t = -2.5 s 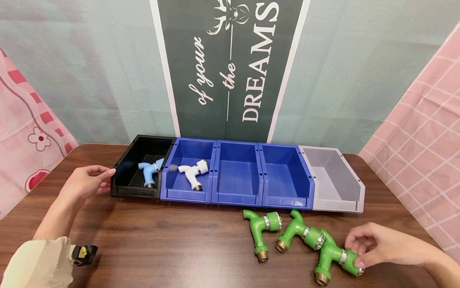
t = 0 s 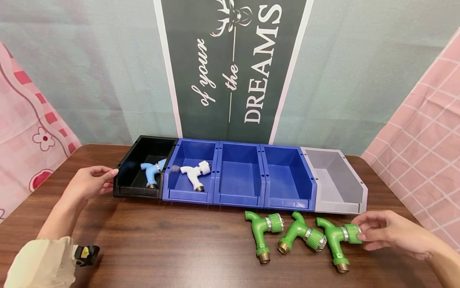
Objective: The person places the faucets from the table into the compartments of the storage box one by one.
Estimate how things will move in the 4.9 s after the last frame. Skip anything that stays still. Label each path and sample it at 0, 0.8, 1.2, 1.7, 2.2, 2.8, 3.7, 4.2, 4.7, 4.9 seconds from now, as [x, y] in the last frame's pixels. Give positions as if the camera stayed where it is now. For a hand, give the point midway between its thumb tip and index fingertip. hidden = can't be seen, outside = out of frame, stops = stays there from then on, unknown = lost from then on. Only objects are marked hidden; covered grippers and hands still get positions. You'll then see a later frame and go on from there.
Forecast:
green faucet with brass end: [336, 238] [336, 235] [336, 234] [337, 235] [338, 231] [332, 223] [316, 209] [304, 207] [296, 204] [293, 203]

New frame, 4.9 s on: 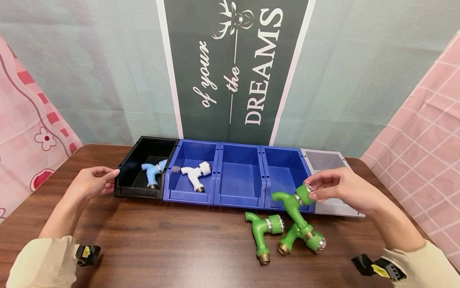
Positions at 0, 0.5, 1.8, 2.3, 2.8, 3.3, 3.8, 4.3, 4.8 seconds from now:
green faucet with brass end: [293, 204] [284, 198] [260, 177] [253, 172] [248, 168] [245, 167] [244, 168] [241, 167] [235, 169]
right hand: [314, 192] [304, 185] [278, 164] [271, 160] [266, 158] [261, 156] [259, 158] [255, 157] [248, 161]

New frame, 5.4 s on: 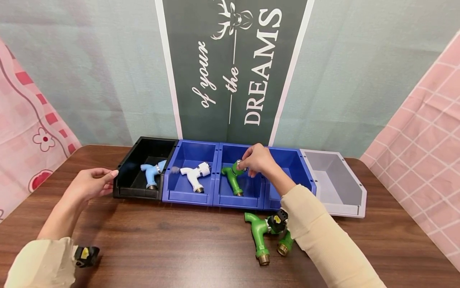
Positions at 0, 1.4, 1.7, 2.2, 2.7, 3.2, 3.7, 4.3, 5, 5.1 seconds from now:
green faucet with brass end: [290, 238] [290, 238] [290, 238] [290, 238] [290, 238] [290, 238] [290, 238] [290, 238] [299, 231] [299, 232]
right hand: [245, 167] [252, 163] [255, 164] [267, 165] [279, 170] [293, 184] [309, 203] [323, 230] [324, 247] [324, 247]

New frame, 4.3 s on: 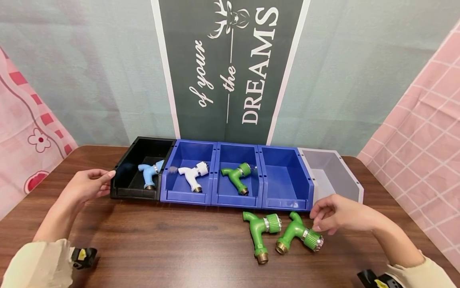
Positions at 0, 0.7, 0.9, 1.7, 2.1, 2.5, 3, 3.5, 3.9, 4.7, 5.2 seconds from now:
green faucet with brass end: [296, 230] [296, 230] [296, 230] [297, 232] [297, 230] [296, 229] [297, 230] [299, 227] [301, 221] [299, 200] [294, 189]
right hand: [320, 228] [322, 245] [322, 245] [325, 237] [325, 233] [323, 228] [323, 225] [324, 221] [326, 213] [323, 192] [316, 179]

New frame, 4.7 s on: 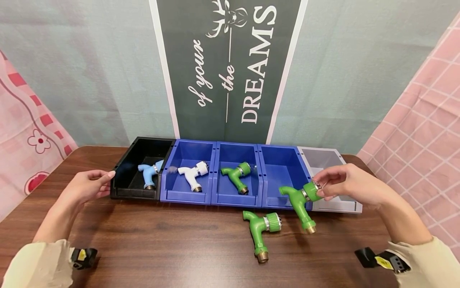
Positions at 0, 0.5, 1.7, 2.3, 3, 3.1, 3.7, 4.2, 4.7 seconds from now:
green faucet with brass end: [298, 199] [294, 187] [286, 168] [282, 166] [275, 170] [274, 172] stops
right hand: [323, 190] [316, 178] [307, 156] [301, 156] [291, 163] stops

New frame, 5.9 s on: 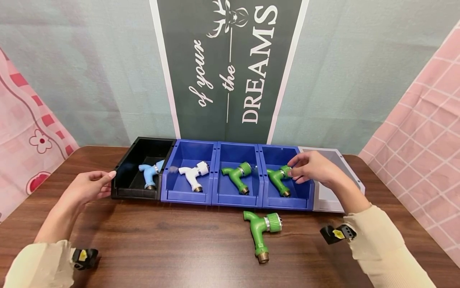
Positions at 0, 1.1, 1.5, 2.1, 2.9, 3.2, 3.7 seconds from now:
right hand: [295, 172] [289, 192] [288, 201] [287, 213] [282, 222] stops

